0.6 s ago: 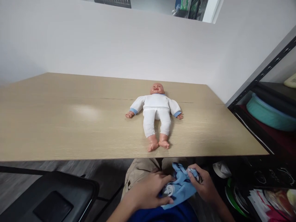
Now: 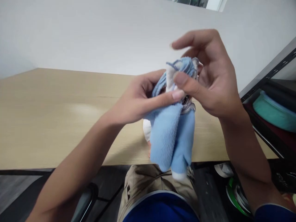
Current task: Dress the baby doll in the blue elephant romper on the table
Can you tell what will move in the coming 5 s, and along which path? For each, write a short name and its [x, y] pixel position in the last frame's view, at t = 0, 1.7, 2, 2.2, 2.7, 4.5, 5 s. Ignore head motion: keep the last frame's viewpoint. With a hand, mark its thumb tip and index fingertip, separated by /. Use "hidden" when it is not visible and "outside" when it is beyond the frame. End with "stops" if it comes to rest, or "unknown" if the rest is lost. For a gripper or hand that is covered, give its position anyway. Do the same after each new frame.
blue elephant romper: [173, 116] [153, 90] [156, 85] [159, 90] [160, 94] [163, 95] [163, 95]
left hand: [188, 92]/[176, 95] [153, 73]/[152, 72] [149, 69]/[149, 71] [148, 76]/[153, 77] [157, 83]/[154, 81] [149, 99]/[150, 90] unknown
right hand: [175, 74]/[173, 52] [167, 73]/[164, 76] unknown

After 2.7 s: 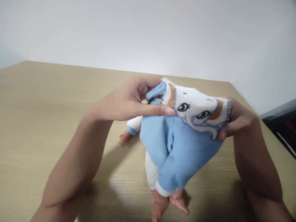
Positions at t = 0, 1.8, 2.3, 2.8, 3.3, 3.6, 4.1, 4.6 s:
blue elephant romper: [180, 131] [186, 139] [189, 143] [193, 149] [180, 181] [171, 168] [171, 150] [167, 177]
left hand: [178, 117]/[171, 108] [160, 146]/[160, 117] unknown

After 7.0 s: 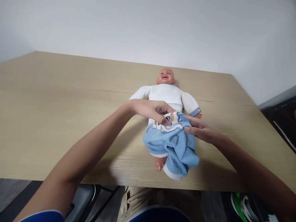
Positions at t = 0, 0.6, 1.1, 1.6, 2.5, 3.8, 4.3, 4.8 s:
blue elephant romper: [172, 142] [178, 140] [180, 144] [180, 140] [178, 134] [183, 153] [181, 153] [184, 158]
left hand: [171, 135]/[168, 128] [171, 146]/[176, 140] [166, 155]/[177, 146] [173, 145]/[180, 140] [179, 139]/[182, 137] [177, 150]/[179, 136] [175, 150]/[178, 134] [178, 154]/[181, 135]
right hand: [183, 131]/[173, 127] [193, 137]/[182, 136] [192, 133]/[183, 134] [197, 147]/[189, 144] [188, 138]/[184, 131] [189, 158]/[190, 151] [185, 158]/[183, 151] [185, 161]/[181, 158]

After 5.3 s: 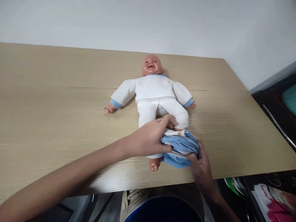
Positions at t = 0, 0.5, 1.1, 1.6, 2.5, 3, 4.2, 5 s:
blue elephant romper: [179, 148] [178, 140] [175, 137] [164, 138] [157, 132] [152, 121] [152, 111] [151, 119]
baby doll in white outfit: [156, 99] [156, 99] [156, 99] [156, 99] [156, 99] [156, 99] [153, 99] [152, 105]
left hand: [171, 148]/[177, 128] [173, 146]/[174, 130] [170, 142]/[172, 133] [157, 145]/[154, 129] [138, 117]/[134, 122] [139, 106]/[132, 100] [138, 90]/[133, 93] [139, 94]/[131, 100]
right hand: [185, 150]/[185, 138] [187, 141]/[183, 136] [186, 142]/[187, 131] [183, 143]/[182, 132] [173, 115]/[171, 116] [169, 106]/[171, 106] [164, 91]/[166, 93] [165, 96]/[168, 100]

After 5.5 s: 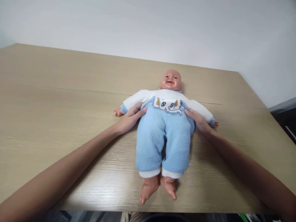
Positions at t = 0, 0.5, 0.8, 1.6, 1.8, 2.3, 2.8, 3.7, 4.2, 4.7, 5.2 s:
blue elephant romper: [165, 129] [165, 129] [165, 127] [165, 130] [166, 128] [166, 128] [166, 130] [164, 134] [163, 136] [163, 139] [164, 137]
baby doll in white outfit: [166, 117] [166, 117] [166, 115] [167, 118] [167, 117] [167, 115] [167, 117] [164, 121] [164, 121] [166, 124] [166, 123]
left hand: [149, 109]/[146, 114] [149, 115]/[146, 115] [148, 108]/[150, 103] [149, 115]/[145, 115] [147, 108]/[148, 109] [147, 105]/[149, 106] [145, 105]/[145, 110] [137, 103]/[139, 103] [135, 106]/[137, 104] [141, 115]/[141, 111] [132, 107]/[133, 104]
right hand: [183, 110]/[181, 114] [188, 119]/[183, 117] [190, 114]/[183, 112] [186, 132]/[186, 125] [186, 128]/[185, 125] [185, 117]/[181, 119] [190, 117]/[187, 116] unknown

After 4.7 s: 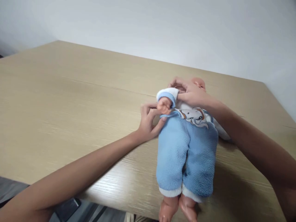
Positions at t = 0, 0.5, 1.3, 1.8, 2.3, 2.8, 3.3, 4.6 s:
blue elephant romper: [187, 147] [186, 143] [188, 140] [190, 140] [191, 139] [187, 140] [186, 140] [185, 143]
baby doll in white outfit: [189, 131] [188, 129] [189, 126] [189, 126] [189, 126] [189, 126] [185, 126] [195, 131]
left hand: [165, 117]/[165, 114] [156, 108]/[156, 106] [170, 95]/[165, 98] unknown
right hand: [171, 98]/[168, 91] [168, 103]/[165, 100] [177, 108]/[184, 105] [182, 105]/[187, 102] [181, 101]/[190, 102] [190, 105]/[194, 106] [221, 137]/[222, 122] [219, 118]/[212, 112]

